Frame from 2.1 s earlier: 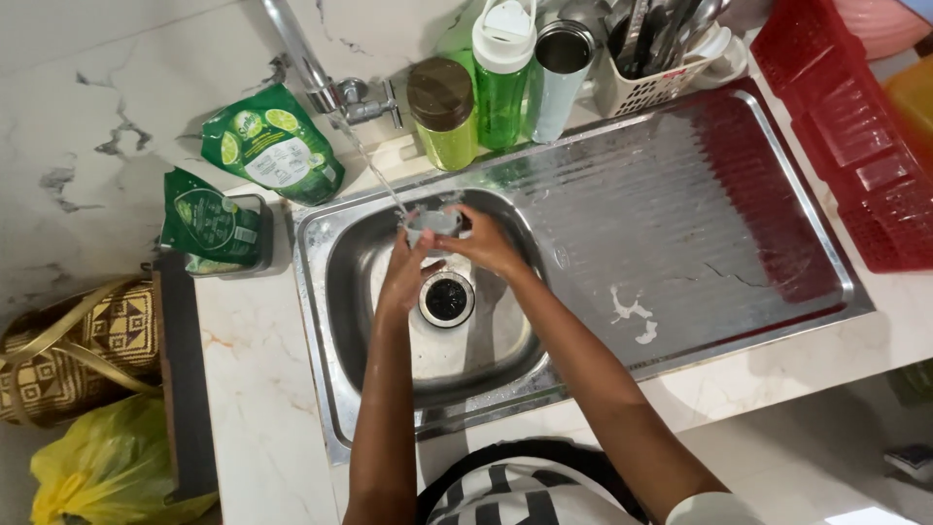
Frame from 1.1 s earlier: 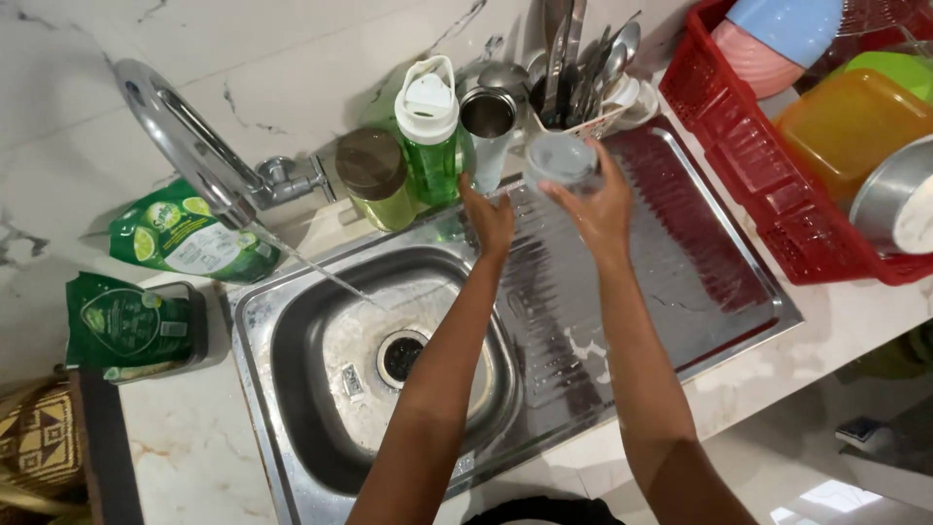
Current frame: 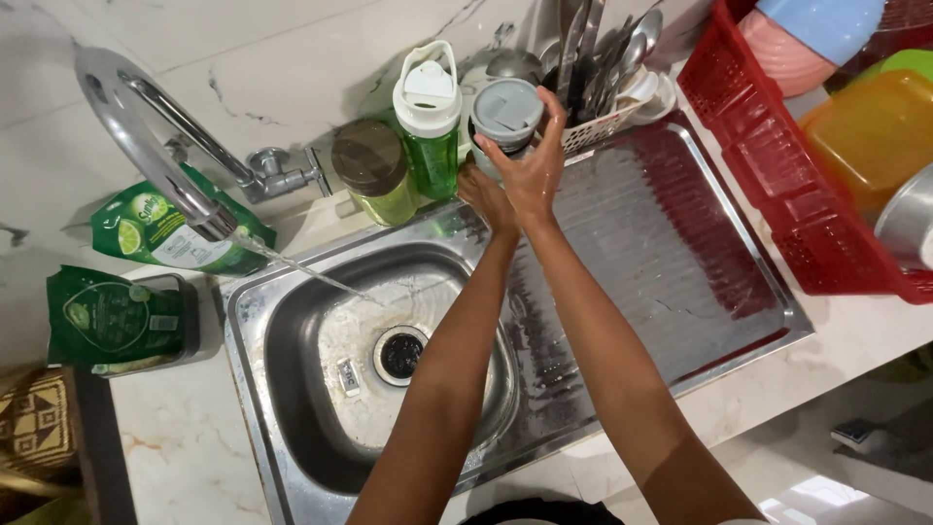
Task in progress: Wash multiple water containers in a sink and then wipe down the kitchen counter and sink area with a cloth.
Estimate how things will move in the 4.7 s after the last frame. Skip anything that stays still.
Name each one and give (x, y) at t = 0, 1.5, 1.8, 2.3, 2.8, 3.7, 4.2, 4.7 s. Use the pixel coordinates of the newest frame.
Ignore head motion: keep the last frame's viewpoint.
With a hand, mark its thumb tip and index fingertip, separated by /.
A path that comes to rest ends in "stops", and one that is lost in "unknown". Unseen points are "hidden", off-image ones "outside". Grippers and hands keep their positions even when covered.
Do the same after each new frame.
grey round tumbler lid: (507, 111) (457, 221) (500, 137) (495, 112) (502, 130) stops
pale blue steel tumbler: (493, 160) (553, 218) (497, 183) (487, 166) (491, 179) stops
left hand: (470, 170)/(476, 167) (579, 248)/(541, 223) (515, 198)/(489, 171) (508, 183)/(474, 170) (516, 236)/(489, 204) (300, 307)/(325, 289) (371, 389)/(368, 366) (364, 428)/(373, 404)
right hand: (475, 138)/(537, 91) (480, 245)/(432, 220) (479, 182)/(518, 128) (466, 158)/(513, 106) (482, 175)/(548, 107) (306, 242)/(302, 229) (349, 150)/(322, 148) (359, 265)/(374, 262)

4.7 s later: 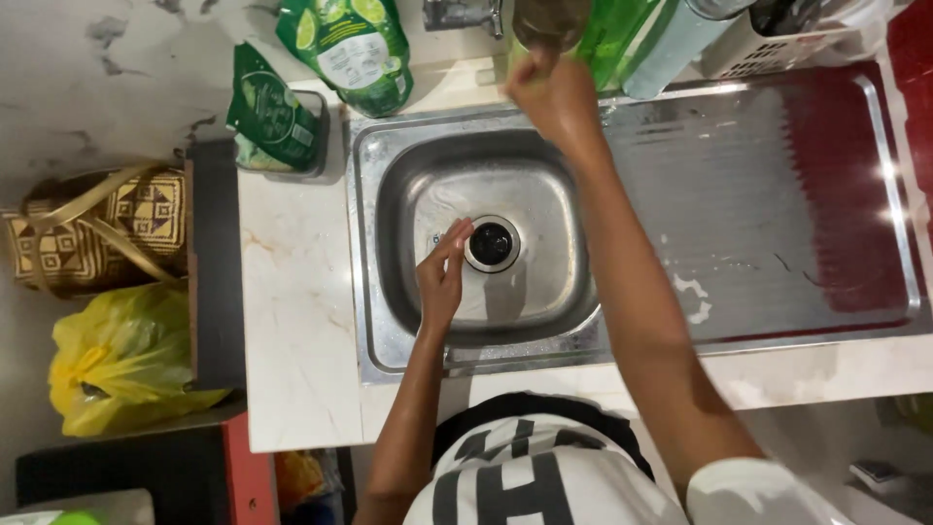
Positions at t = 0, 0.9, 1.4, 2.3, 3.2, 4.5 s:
left hand: (461, 239)/(472, 224) (461, 310)/(461, 307) (480, 320)/(454, 293) outside outside outside
right hand: (500, 83)/(515, 86) (499, 290)/(494, 282) (477, 267)/(495, 263) (514, 411)/(510, 408) outside outside

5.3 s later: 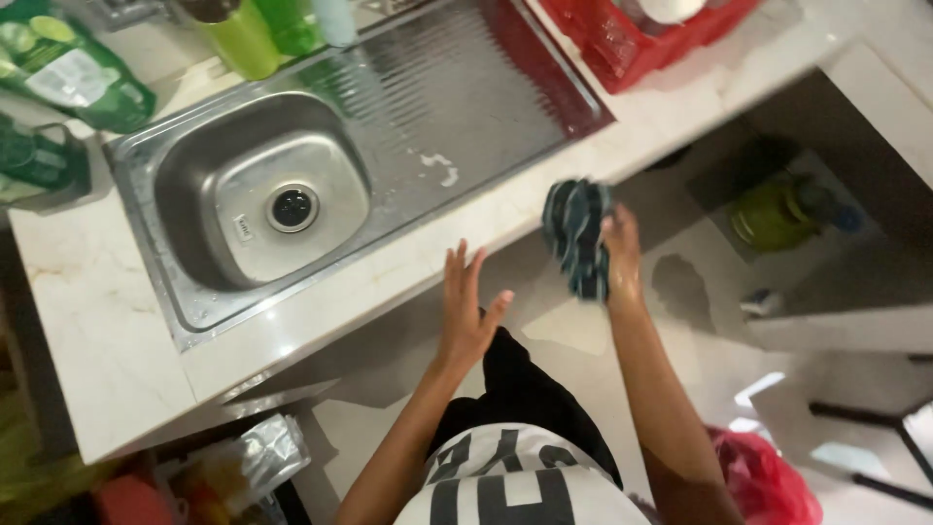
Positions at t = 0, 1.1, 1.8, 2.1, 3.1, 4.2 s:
dark green plaid cloth: (577, 233) (399, 218) (572, 87) (513, 53) (528, 74) (572, 115)
left hand: (513, 296)/(486, 249) (413, 252)/(390, 235) (467, 202)/(457, 181) (451, 202)/(442, 187) (405, 190)/(396, 173) (405, 206)/(402, 193)
right hand: (600, 218)/(615, 203) (411, 257)/(395, 238) (542, 109)/(566, 73) (480, 89)/(502, 47) (514, 107)/(527, 60) (556, 147)/(564, 104)

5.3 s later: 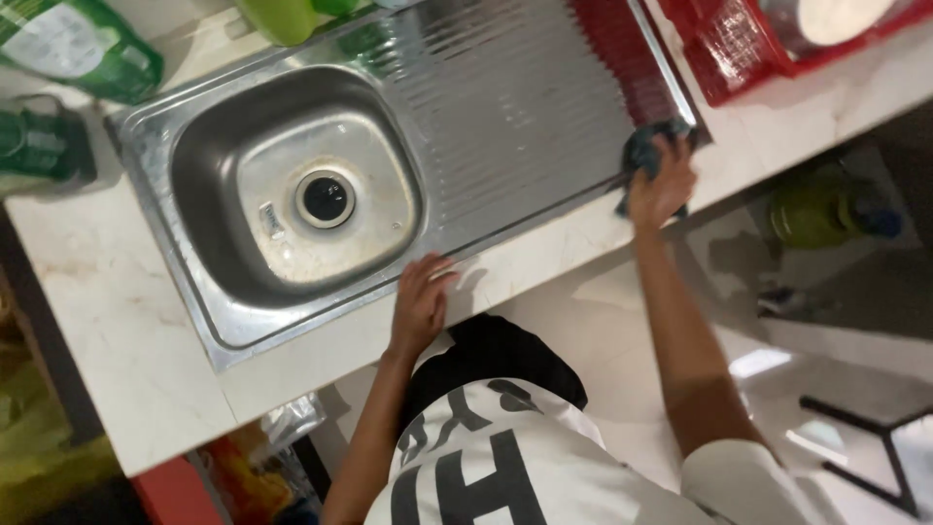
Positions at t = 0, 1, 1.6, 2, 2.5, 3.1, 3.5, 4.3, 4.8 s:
dark green plaid cloth: (655, 163) (391, 315) (154, 409) (97, 290) (197, 348) (187, 247) (262, 166) (327, 339) (174, 341)
left hand: (440, 287)/(458, 271) (236, 425)/(232, 405) (169, 491)/(155, 472) (182, 462)/(171, 441) (165, 410)/(142, 397) (176, 379)/(163, 361) (183, 359)/(179, 342) (194, 331)/(174, 320) (74, 358)/(49, 348)
right hand: (644, 164)/(651, 133) (425, 344)/(389, 355) (184, 440)/(118, 453) (113, 324)/(42, 308) (223, 394)/(174, 379) (204, 275)/(158, 250) (269, 190)/(236, 161) (326, 346)/(309, 326) (200, 379)/(175, 354)

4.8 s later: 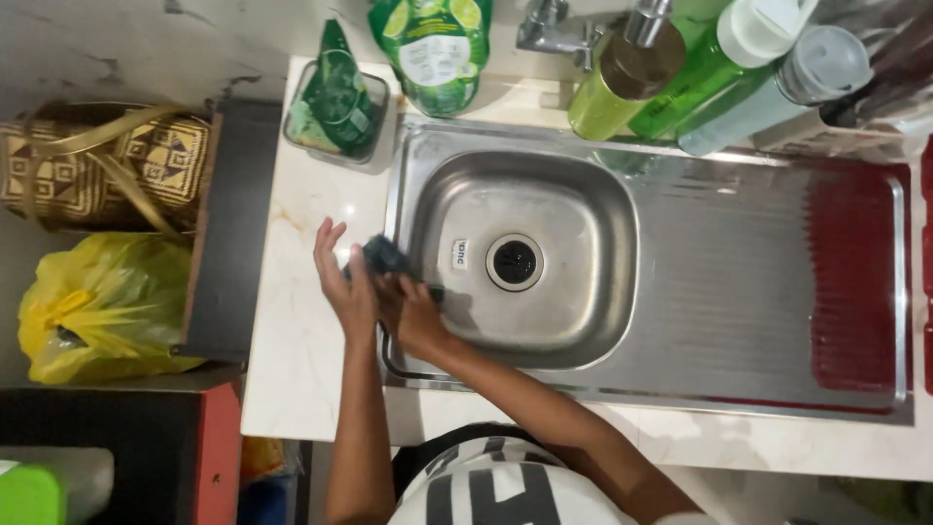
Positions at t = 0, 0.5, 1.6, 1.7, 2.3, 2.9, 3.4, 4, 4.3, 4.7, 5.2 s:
dark green plaid cloth: (388, 268) (414, 217) (406, 289) (471, 308) (520, 257) (519, 238) (559, 162) (583, 165) (574, 164) (595, 152) (585, 167)
chrome tap handle: (588, 45) (588, 45) (588, 45) (588, 45) (588, 45) (636, 62) (675, 38) stops
left hand: (361, 248)/(349, 230) (385, 160)/(325, 139) (364, 258)/(331, 231) (397, 256)/(374, 227) (530, 258)/(521, 248) (521, 233)/(517, 224) (581, 171)/(556, 138) (576, 145)/(575, 149) (596, 131)/(591, 104) (544, 137)/(554, 126) (557, 152)/(561, 133)
right hand: (384, 310)/(384, 280) (396, 246)/(394, 241) (413, 316)/(397, 299) (470, 330)/(451, 311) (617, 102)/(615, 68) (612, 87)/(610, 73) (575, 138)/(584, 104) (591, 130)/(593, 127) (601, 114)/(596, 114) (652, 79)/(650, 81) (625, 121)/(628, 116)

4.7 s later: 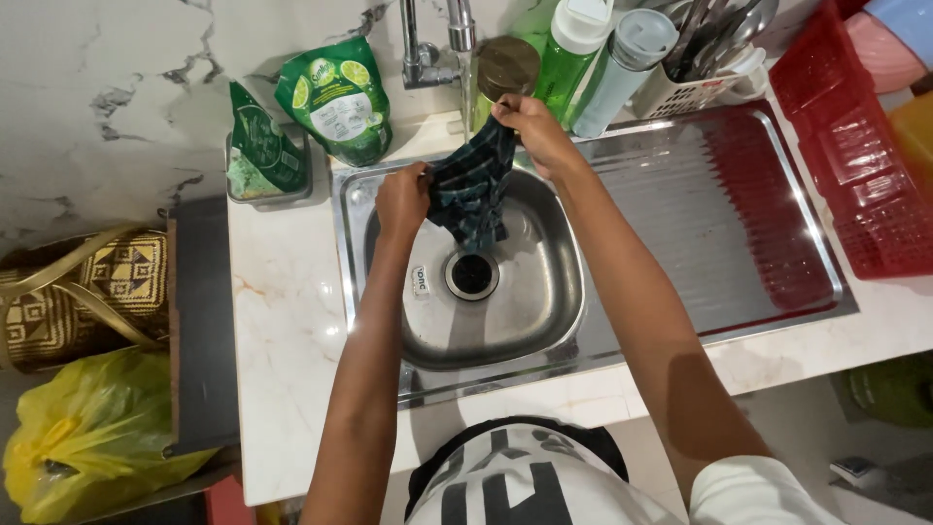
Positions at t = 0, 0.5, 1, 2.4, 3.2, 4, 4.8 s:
dark green plaid cloth: (471, 184) (466, 199) (497, 203) (505, 161) (476, 220) (494, 253) (447, 259)
left hand: (423, 184)/(428, 172) (438, 193)/(433, 177) (467, 199)/(455, 155) (417, 163)/(402, 155) (450, 176)/(448, 169) (456, 216)/(466, 224) (470, 230)/(425, 219)
right hand: (491, 109)/(491, 111) (484, 150)/(486, 144) (491, 145)/(490, 142) (586, 78)/(584, 66) (477, 176)/(474, 153) (534, 230)/(527, 210) (468, 246)/(450, 206)

